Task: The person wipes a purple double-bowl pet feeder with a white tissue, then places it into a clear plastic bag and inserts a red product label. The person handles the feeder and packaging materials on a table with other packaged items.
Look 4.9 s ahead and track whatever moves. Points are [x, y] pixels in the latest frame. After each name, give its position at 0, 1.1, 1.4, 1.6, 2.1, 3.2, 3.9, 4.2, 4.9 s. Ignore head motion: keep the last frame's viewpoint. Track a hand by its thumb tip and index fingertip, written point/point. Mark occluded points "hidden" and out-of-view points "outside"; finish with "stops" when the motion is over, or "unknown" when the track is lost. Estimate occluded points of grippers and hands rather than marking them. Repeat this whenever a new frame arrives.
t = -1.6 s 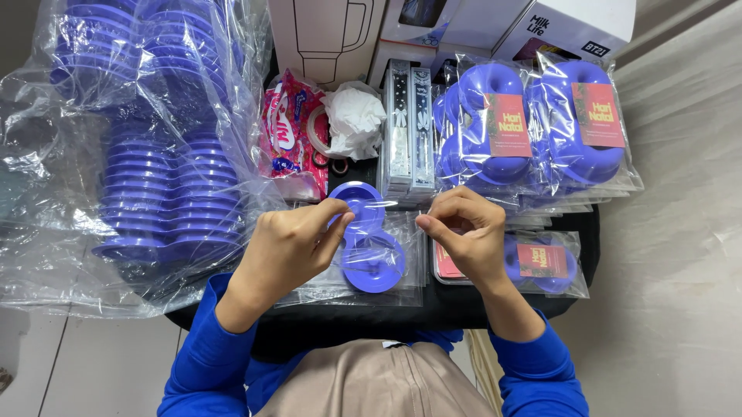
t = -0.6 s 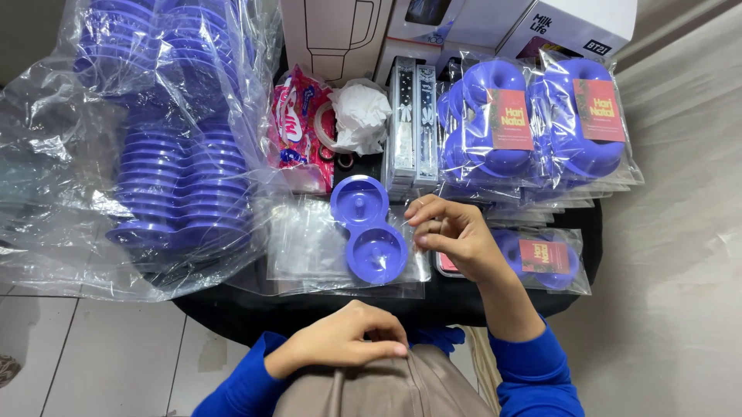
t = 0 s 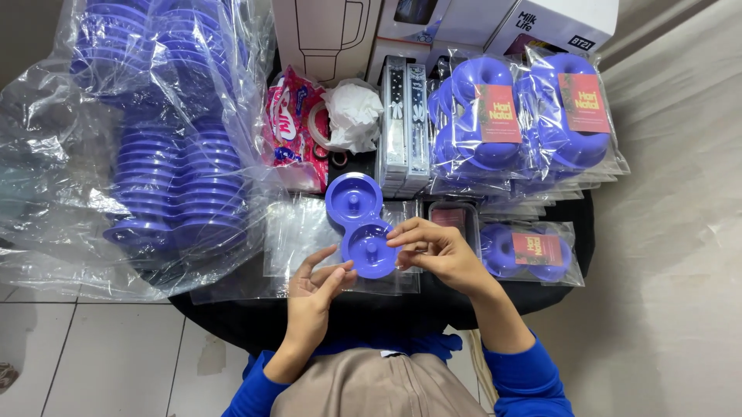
purple double-bowl feeder: [363, 225] [426, 232] [410, 257] [414, 254] [399, 261] [396, 268] [366, 229] [357, 223] [353, 215]
clear plastic bag: [255, 278] [244, 279] [242, 275] [242, 275] [247, 275] [277, 263] [306, 229] [316, 223] [339, 216]
left hand: [342, 270]/[337, 249] [315, 239]/[307, 227] [328, 249]/[320, 235] [331, 251]/[322, 237] [325, 247]/[321, 232] [346, 261]/[335, 237] [354, 251]/[337, 226] [354, 237]/[357, 236] [330, 237]/[311, 210]
right hand: [404, 257]/[392, 245] [468, 250]/[473, 250] [458, 264]/[463, 263] [459, 263]/[464, 263] [444, 268]/[445, 264] [441, 268]/[442, 262] [428, 232]/[431, 218] [421, 223]/[425, 210] [415, 208]/[421, 196]

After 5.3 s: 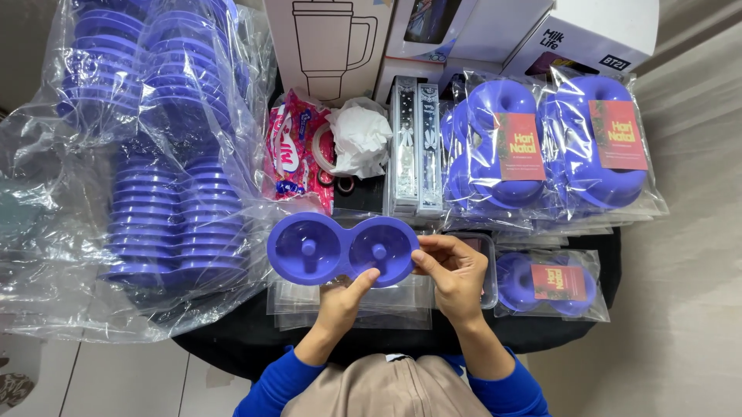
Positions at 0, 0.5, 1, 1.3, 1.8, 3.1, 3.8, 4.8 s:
purple double-bowl feeder: [344, 250] [343, 247] [332, 282] [345, 275] [356, 263] stops
clear plastic bag: [348, 250] [355, 250] [346, 280] [359, 276] [364, 266] stops
left hand: [377, 268]/[363, 242] [348, 268]/[335, 250] [364, 280]/[348, 239] [284, 265]/[327, 251] [317, 296]/[313, 247] [314, 297]/[309, 248] [316, 291]/[315, 250] [312, 282]/[311, 243]
right hand: [411, 250]/[419, 237] [415, 248]/[420, 237] [410, 276]/[411, 265] [437, 280]/[426, 272] [439, 252]/[425, 264] [460, 299]/[486, 274] [496, 274]/[492, 268] [497, 278]/[500, 269]

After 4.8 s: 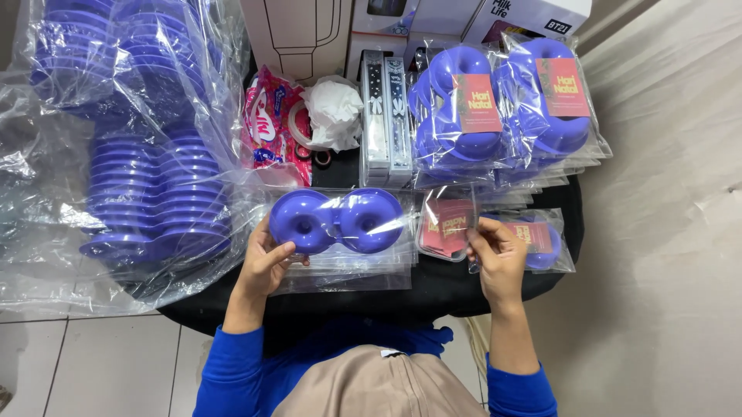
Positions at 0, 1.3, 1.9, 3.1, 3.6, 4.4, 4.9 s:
purple double-bowl feeder: [336, 221] [319, 196] [309, 201] [306, 212] [312, 222] [336, 221] [332, 221]
clear plastic bag: [342, 222] [330, 201] [321, 203] [319, 212] [327, 221] [349, 221] [348, 220]
red Hari Natal label: [449, 225] [391, 226] [436, 225] [431, 194] [395, 217] [372, 225] [352, 229]
left hand: [294, 241]/[292, 206] [316, 218]/[294, 194] [317, 223]/[295, 205] [317, 235]/[294, 215] [323, 244]/[297, 223] [355, 255]/[344, 245] [361, 245]/[351, 236]
right hand: [470, 231]/[472, 223] [411, 224]/[413, 205] [438, 207]/[447, 197] [451, 204]/[459, 207] [411, 230]/[423, 227] [405, 227]/[406, 218] [393, 230]/[387, 219]

